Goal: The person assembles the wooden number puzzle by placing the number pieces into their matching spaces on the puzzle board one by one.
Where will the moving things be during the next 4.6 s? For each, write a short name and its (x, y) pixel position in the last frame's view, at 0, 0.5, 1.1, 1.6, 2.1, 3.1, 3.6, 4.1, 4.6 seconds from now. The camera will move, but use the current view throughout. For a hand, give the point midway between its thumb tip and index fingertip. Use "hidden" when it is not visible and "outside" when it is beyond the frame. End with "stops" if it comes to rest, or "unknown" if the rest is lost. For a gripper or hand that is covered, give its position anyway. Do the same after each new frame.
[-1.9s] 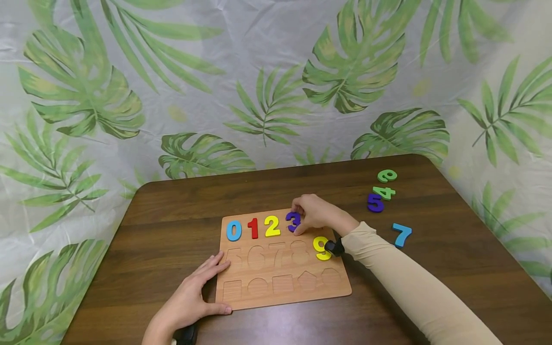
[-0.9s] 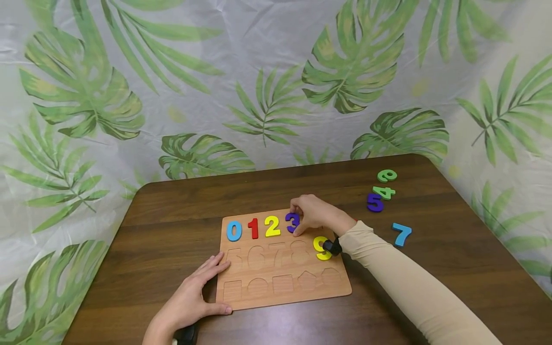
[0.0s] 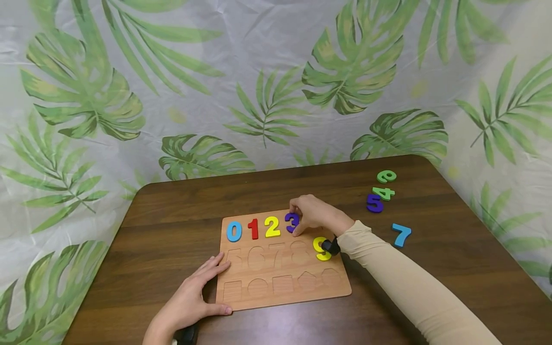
right hand: (295, 224) (295, 224) (295, 225) (295, 223) (296, 221) (300, 205) (299, 215) (300, 217) (296, 223)

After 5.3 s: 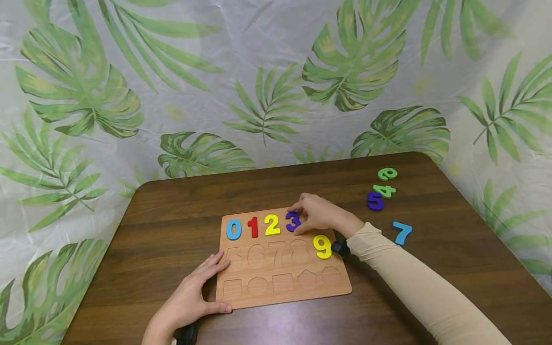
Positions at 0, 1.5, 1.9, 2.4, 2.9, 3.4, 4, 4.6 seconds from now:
right hand: (294, 222) (327, 200) (350, 192) (370, 189) (378, 192) (382, 191) stops

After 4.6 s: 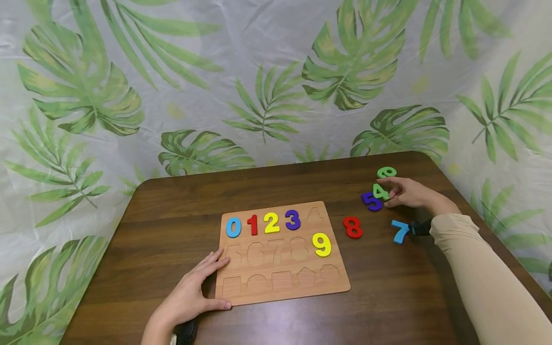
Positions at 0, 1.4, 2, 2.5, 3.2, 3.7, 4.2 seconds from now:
green number 4 piece: (381, 193) (382, 193) (372, 189) (353, 189) (333, 200) (326, 207) (320, 213)
right hand: (382, 193) (383, 193) (375, 190) (356, 191) (337, 202) (330, 209) (323, 215)

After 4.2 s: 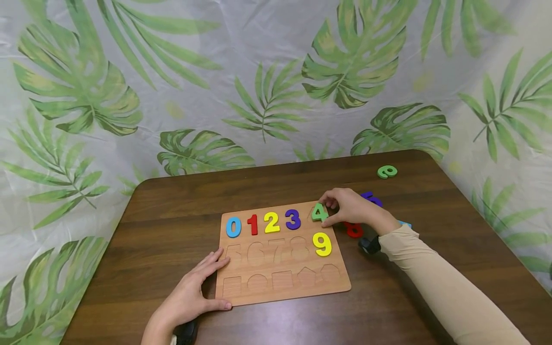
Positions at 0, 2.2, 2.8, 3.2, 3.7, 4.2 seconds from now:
right hand: (323, 214) (319, 216) (338, 201) (360, 197) (372, 201) (370, 202)

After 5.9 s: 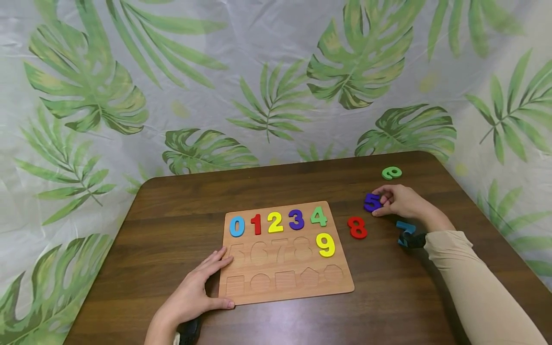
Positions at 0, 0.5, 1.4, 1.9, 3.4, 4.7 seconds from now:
purple number 5 piece: (373, 202) (369, 200) (347, 199) (335, 204) (296, 221) (254, 246)
right hand: (374, 204) (371, 201) (348, 201) (338, 206) (300, 223) (258, 248)

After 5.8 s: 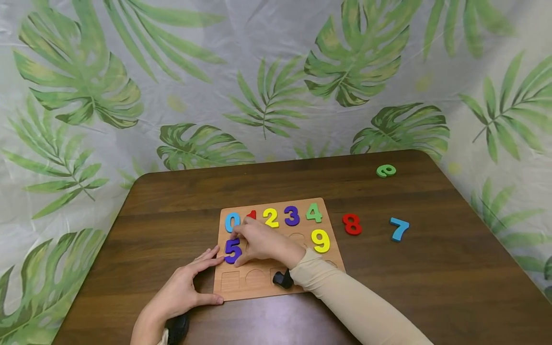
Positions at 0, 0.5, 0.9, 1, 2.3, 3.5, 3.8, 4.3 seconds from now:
right hand: (237, 252) (235, 252) (236, 252) (236, 252) (259, 237) (343, 210) (357, 205) (383, 184)

